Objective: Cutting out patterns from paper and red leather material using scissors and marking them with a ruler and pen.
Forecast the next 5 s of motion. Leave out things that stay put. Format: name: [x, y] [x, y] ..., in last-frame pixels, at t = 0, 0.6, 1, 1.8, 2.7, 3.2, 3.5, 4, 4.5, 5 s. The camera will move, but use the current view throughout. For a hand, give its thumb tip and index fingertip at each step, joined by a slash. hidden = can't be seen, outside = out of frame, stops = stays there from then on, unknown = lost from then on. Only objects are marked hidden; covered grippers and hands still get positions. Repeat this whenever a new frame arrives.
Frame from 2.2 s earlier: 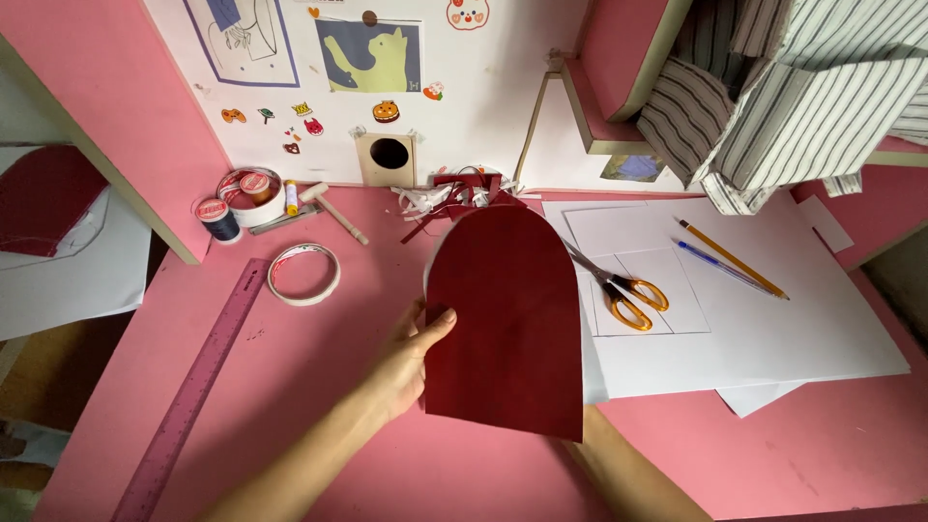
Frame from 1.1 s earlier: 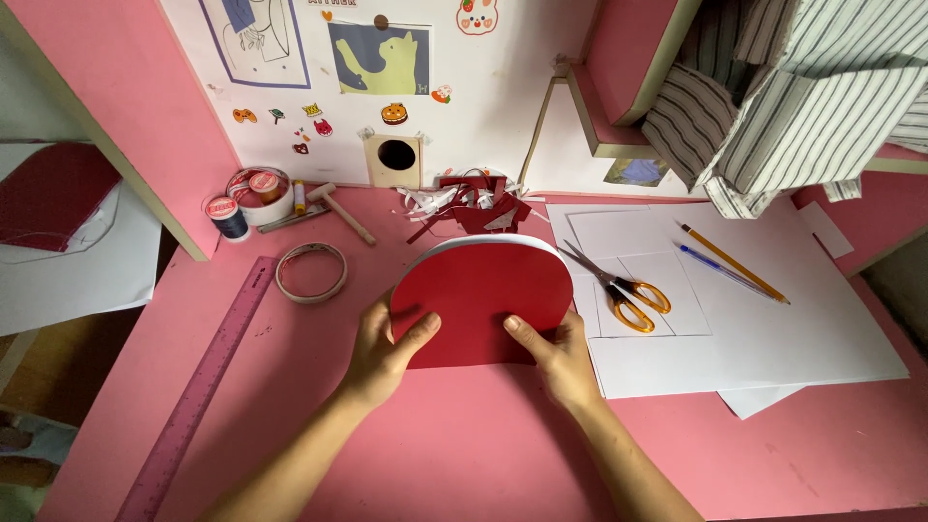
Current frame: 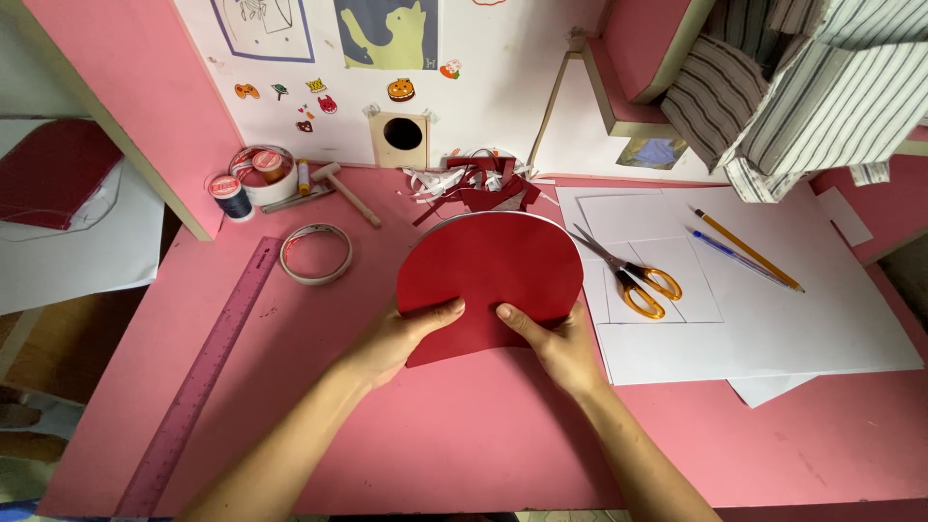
red leather arch with white paper backing: [489, 284] [484, 278] [462, 252] [383, 219] [345, 224] [351, 229] stops
large white paper sheet: [766, 299] [766, 299] [766, 299] [766, 299] [766, 299] [766, 299] [783, 306] [817, 311] [820, 291] [825, 271]
left hand: [470, 316]/[466, 268] [475, 307]/[471, 280] [432, 267]/[428, 265] [357, 229]/[334, 217] [304, 221]/[266, 183] [365, 233]/[350, 192] [433, 273]/[436, 238] [665, 390]/[702, 369] [709, 350]/[691, 288] [698, 321]/[731, 286]
right hand: [490, 301]/[502, 279] [489, 298]/[495, 287] [499, 304]/[496, 300] [496, 318]/[488, 308] [510, 309]/[502, 297] [775, 372]/[798, 361] [857, 385]/[838, 374] outside/[889, 365] [900, 368]/[905, 355] outside

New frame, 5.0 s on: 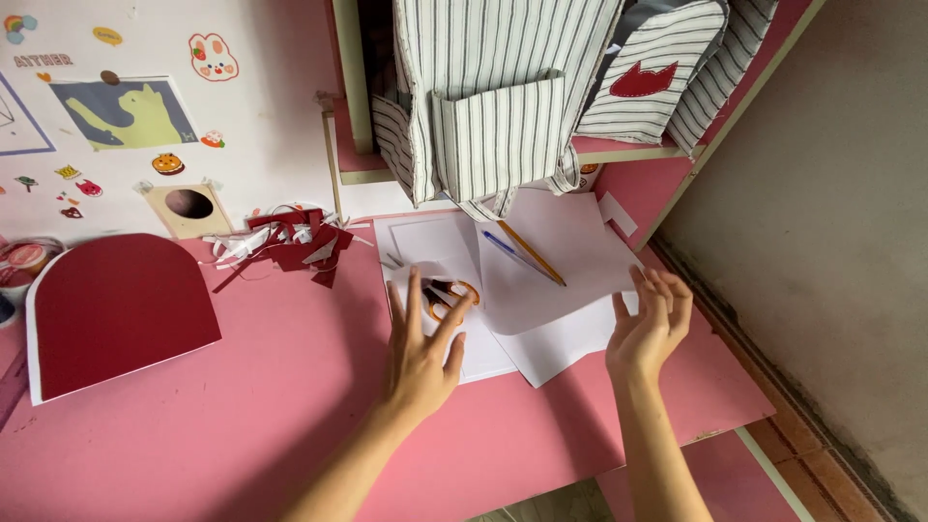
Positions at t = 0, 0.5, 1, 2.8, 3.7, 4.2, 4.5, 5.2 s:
white paper pattern with round cutout: hidden hidden hidden [367, 344] [345, 413] [346, 380] [349, 383] [337, 383]
large white paper sheet: [554, 270] [574, 266] [564, 236] [557, 283] stops
left hand: [458, 334]/[468, 298] [524, 330]/[534, 297] [515, 333]/[514, 273] [265, 328]/[251, 311] [333, 396]/[325, 326] [313, 377]/[338, 344] [321, 431]/[349, 343] [348, 411]/[335, 344]
right hand: [649, 285]/[657, 277] [618, 261]/[614, 255] [594, 288]/[592, 276] outside [361, 423]/[369, 353] [367, 407]/[384, 351] [359, 470]/[378, 353] [354, 487]/[361, 368]

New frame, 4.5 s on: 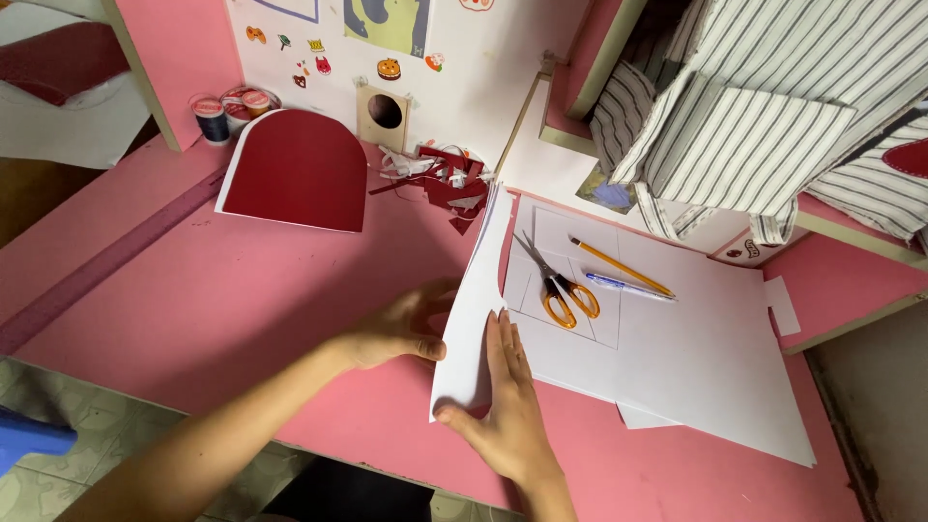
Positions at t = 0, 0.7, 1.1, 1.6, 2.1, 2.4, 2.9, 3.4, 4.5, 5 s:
white paper pattern with round cutout: [468, 326] [455, 322] [478, 317] [419, 307] [434, 302] [401, 286] [379, 295] [376, 301] [382, 225] [350, 184]
left hand: [441, 352]/[484, 290] [458, 350]/[462, 288] [463, 347]/[453, 263] [308, 274]/[310, 209] [327, 262]/[329, 222] [291, 212]/[301, 212] [283, 202]/[276, 192] [321, 266]/[318, 187] [355, 217]/[408, 205] [232, 150]/[275, 143]
right hand: [437, 410]/[499, 315] [430, 423]/[481, 319] [537, 354]/[526, 372] [524, 352]/[526, 337] [532, 350]/[534, 349] [520, 340]/[516, 379] [490, 332]/[515, 308] [496, 324]/[505, 327] [522, 258]/[497, 259] [490, 239]/[506, 226]

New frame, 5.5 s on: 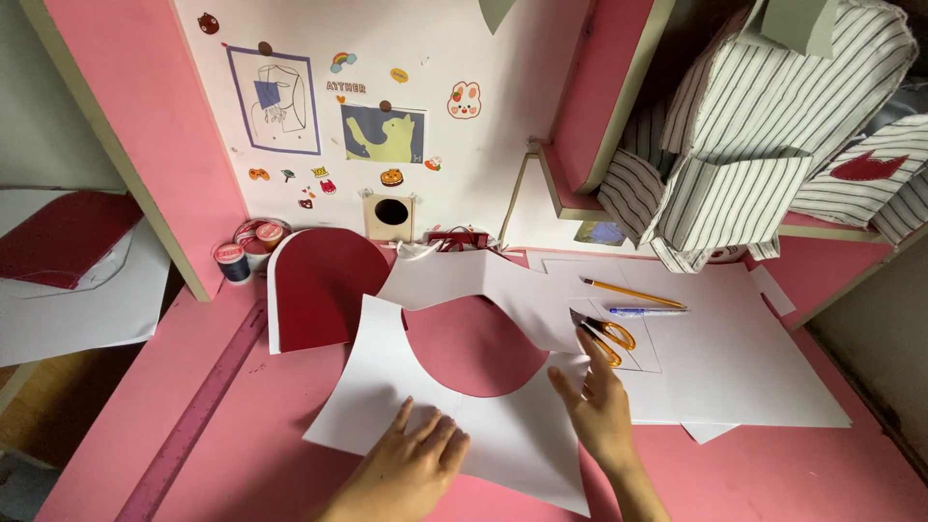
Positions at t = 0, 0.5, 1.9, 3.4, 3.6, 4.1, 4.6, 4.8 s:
white paper pattern with round cutout: [461, 428] [472, 449] [443, 427] [408, 405] [399, 404] [399, 404] [410, 409] [418, 412]
pink transparent ruler: [194, 415] [194, 415] [171, 435] [506, 499] [504, 490] [509, 500] [543, 501] [540, 494]
blue ballpoint pen: [644, 312] [644, 312] [644, 312] [626, 331] [631, 351] [645, 362] [576, 374] [575, 373]
left hand: [435, 454]/[451, 446] outside/[477, 464] [181, 435]/[174, 440] [526, 458]/[510, 378] [520, 441]/[493, 354] [515, 464]/[513, 381] [549, 494]/[532, 394] [554, 519]/[535, 398]
right hand: [555, 370]/[575, 331] [542, 380]/[558, 334] [516, 464]/[506, 418] [643, 339]/[629, 323] [641, 346]/[633, 333] [615, 362]/[617, 346] [537, 398]/[538, 368] [542, 395]/[534, 368]

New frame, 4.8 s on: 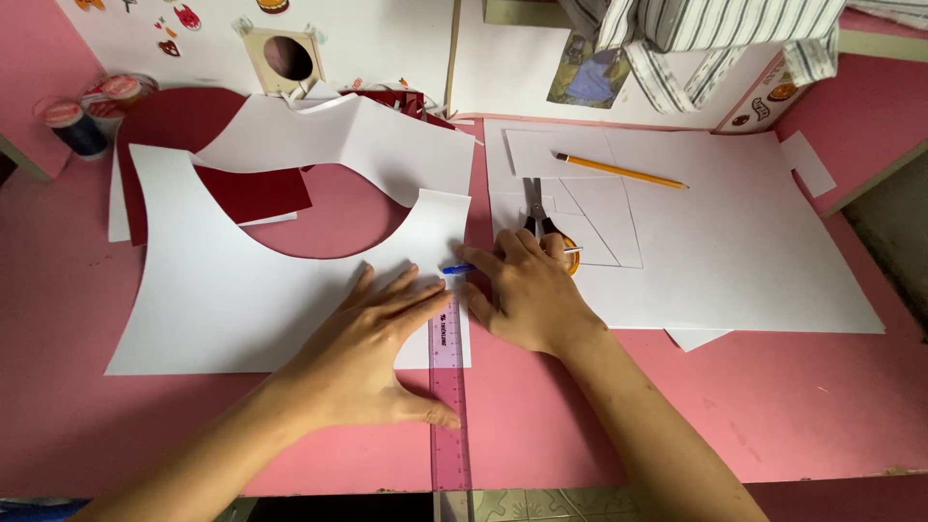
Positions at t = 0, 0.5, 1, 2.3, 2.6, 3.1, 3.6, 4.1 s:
blue ballpoint pen: [508, 260] [503, 247] [538, 242] [557, 267] [545, 267] [535, 268] stops
right hand: [465, 290]/[463, 258] [476, 260]/[464, 234] [519, 243]/[530, 261] [471, 279]/[510, 298] [469, 283]/[504, 304] [468, 288]/[500, 307] stops

